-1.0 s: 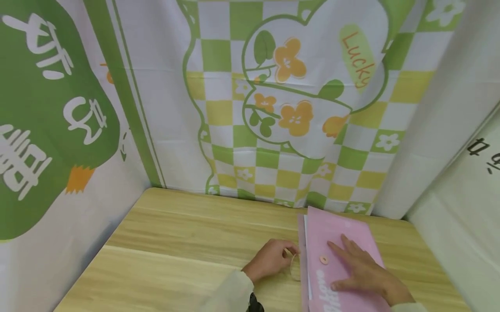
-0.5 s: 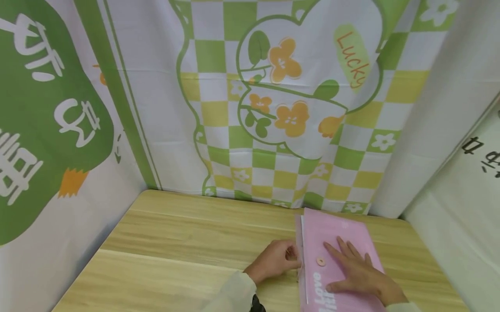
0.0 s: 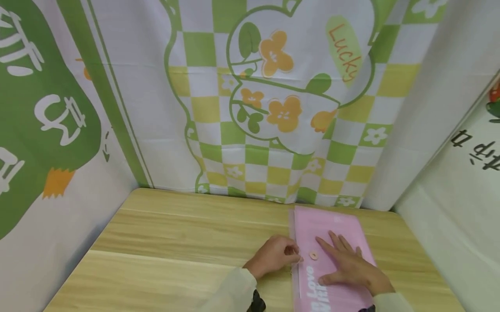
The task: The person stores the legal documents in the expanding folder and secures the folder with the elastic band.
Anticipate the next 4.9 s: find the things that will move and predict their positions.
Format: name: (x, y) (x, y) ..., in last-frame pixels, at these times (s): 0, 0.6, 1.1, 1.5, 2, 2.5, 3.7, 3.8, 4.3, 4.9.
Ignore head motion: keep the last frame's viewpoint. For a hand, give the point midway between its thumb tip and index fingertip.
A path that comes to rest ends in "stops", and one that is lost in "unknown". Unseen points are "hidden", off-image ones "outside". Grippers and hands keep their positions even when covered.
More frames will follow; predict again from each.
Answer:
thin elastic band loop: (296, 263) (299, 258) (304, 258) (307, 258) (309, 256) (309, 254) stops
left hand: (302, 255) (305, 250) (307, 253) (308, 254) (311, 253) (312, 252) (315, 253) stops

